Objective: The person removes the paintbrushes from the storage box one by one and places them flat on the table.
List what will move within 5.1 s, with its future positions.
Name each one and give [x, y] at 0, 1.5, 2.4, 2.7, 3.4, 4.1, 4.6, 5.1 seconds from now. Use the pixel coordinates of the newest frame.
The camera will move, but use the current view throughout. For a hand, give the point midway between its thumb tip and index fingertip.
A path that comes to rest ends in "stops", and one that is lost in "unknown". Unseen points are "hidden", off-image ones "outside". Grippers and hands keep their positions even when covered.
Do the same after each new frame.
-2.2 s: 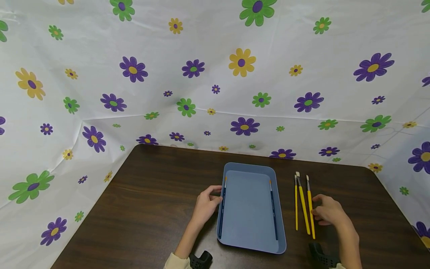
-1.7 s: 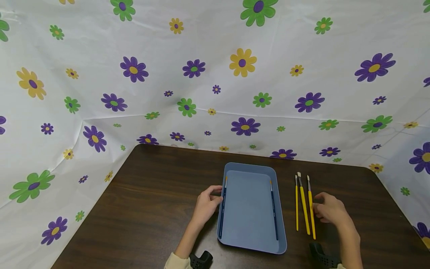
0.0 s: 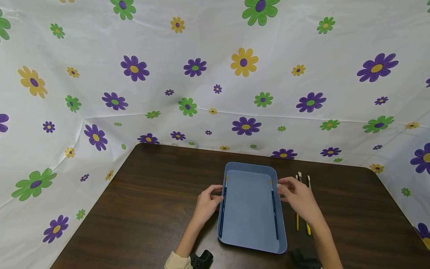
dark blue paintbrush: [224, 205] [224, 205] [224, 205] [224, 205] [225, 205] [226, 204] [229, 201] [240, 190]
right hand: [282, 185] [233, 208] [226, 208] [226, 209] [227, 209] [228, 209] [232, 205] [243, 196]

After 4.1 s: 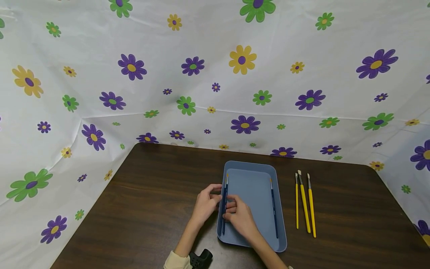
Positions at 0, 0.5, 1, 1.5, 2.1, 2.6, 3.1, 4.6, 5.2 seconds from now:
dark blue paintbrush: [225, 203] [228, 200] [239, 189] [249, 185] [260, 180] [275, 176] [288, 178] [316, 193] [319, 200]
right hand: [228, 208] [231, 204] [242, 195] [252, 190] [264, 184] [278, 181] [293, 183] [324, 197] [328, 202]

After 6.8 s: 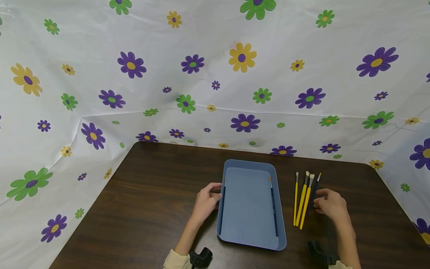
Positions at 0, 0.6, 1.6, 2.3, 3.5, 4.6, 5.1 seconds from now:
right hand: [323, 199] [319, 190] [287, 188] [254, 198] [230, 206] [225, 208] [226, 210]

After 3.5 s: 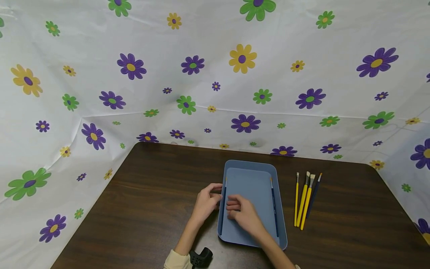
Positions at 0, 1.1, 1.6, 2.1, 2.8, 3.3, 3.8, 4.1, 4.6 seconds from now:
thin dark paintbrush: [224, 206] [224, 206] [222, 206] [224, 207] [252, 192] [272, 185] [293, 184] [306, 185] [314, 188]
right hand: [231, 207] [225, 209] [226, 211] [229, 210] [255, 191] [277, 185] [298, 185] [311, 187] [321, 189]

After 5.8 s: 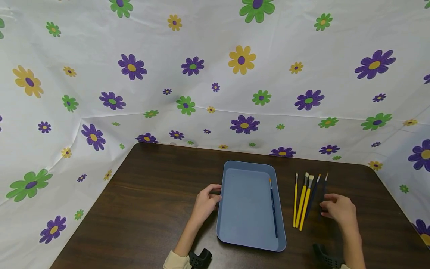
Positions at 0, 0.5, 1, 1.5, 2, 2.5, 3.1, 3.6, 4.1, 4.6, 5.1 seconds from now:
dark blue paintbrush: [273, 207] [273, 207] [273, 207] [273, 207] [273, 207] [273, 207] [273, 207] [273, 207] [273, 207] [265, 207] [259, 203]
right hand: [329, 200] [327, 203] [327, 203] [328, 200] [323, 192] [311, 188] [290, 189] [274, 191] [269, 190] [265, 195] [263, 197]

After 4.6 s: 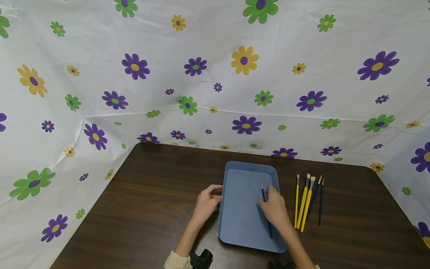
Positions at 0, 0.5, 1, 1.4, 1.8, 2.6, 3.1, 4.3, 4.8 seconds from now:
dark blue paintbrush: [266, 208] [261, 204] [259, 209] [259, 209] [259, 210] [260, 206] [264, 202] [318, 191] [333, 204]
right hand: [266, 196] [265, 198] [263, 202] [263, 203] [262, 202] [261, 196] [266, 192] [322, 189] [341, 199]

